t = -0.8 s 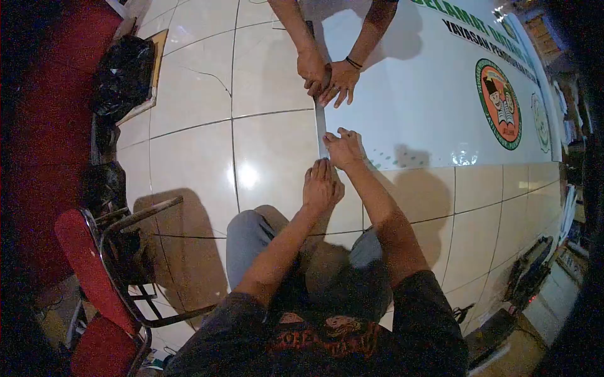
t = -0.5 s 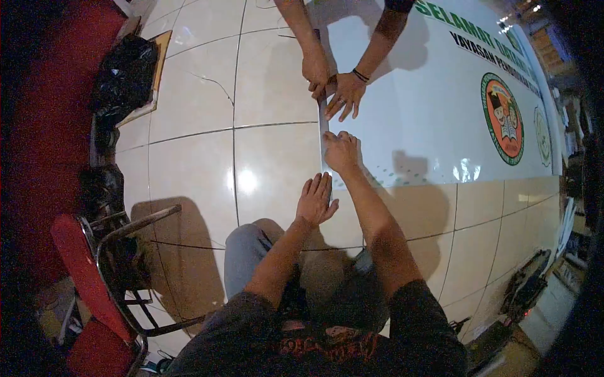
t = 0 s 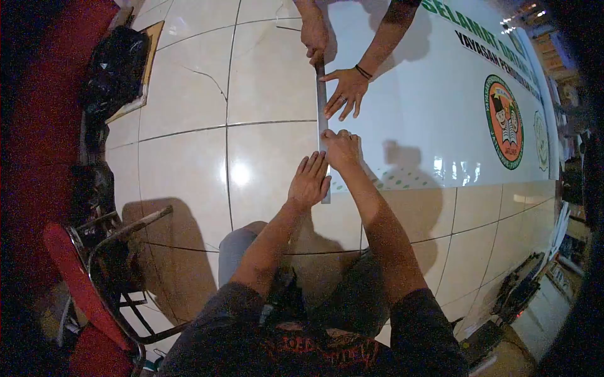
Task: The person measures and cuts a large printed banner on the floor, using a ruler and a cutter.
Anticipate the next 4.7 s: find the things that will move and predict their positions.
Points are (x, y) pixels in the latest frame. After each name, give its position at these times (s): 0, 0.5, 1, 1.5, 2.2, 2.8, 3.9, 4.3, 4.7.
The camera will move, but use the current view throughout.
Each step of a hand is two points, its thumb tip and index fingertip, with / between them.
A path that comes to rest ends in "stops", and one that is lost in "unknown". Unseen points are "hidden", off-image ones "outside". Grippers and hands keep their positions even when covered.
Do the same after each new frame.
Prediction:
long steel ruler: (322, 119) (322, 119) (322, 119) (322, 119) (322, 119) (322, 119) (229, 113) (181, 201) (174, 198)
right hand: (329, 148)/(325, 138) (321, 105)/(324, 101) (320, 104)/(324, 99) (322, 160)/(322, 141) (333, 206)/(339, 192) stops

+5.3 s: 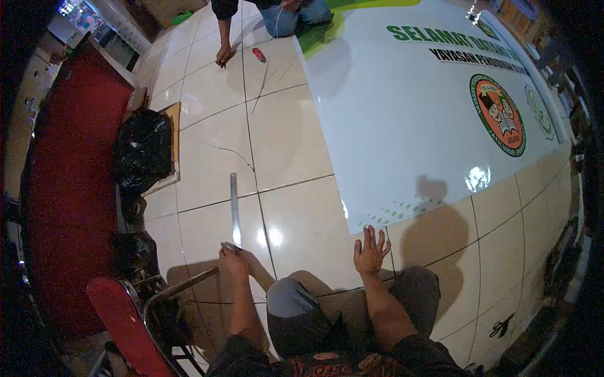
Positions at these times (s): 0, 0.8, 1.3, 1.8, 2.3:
long steel ruler: (235, 214) (247, 223) (209, 172) (192, 163) (192, 163)
left hand: (237, 249)/(224, 241) (260, 279)/(249, 272) (237, 207)/(219, 208) (221, 135)/(208, 133) (221, 139)/(210, 136)
right hand: (359, 242)/(367, 229) (358, 241)/(366, 228) (359, 242)/(368, 229) (372, 255)/(379, 244) (298, 71)/(292, 71)

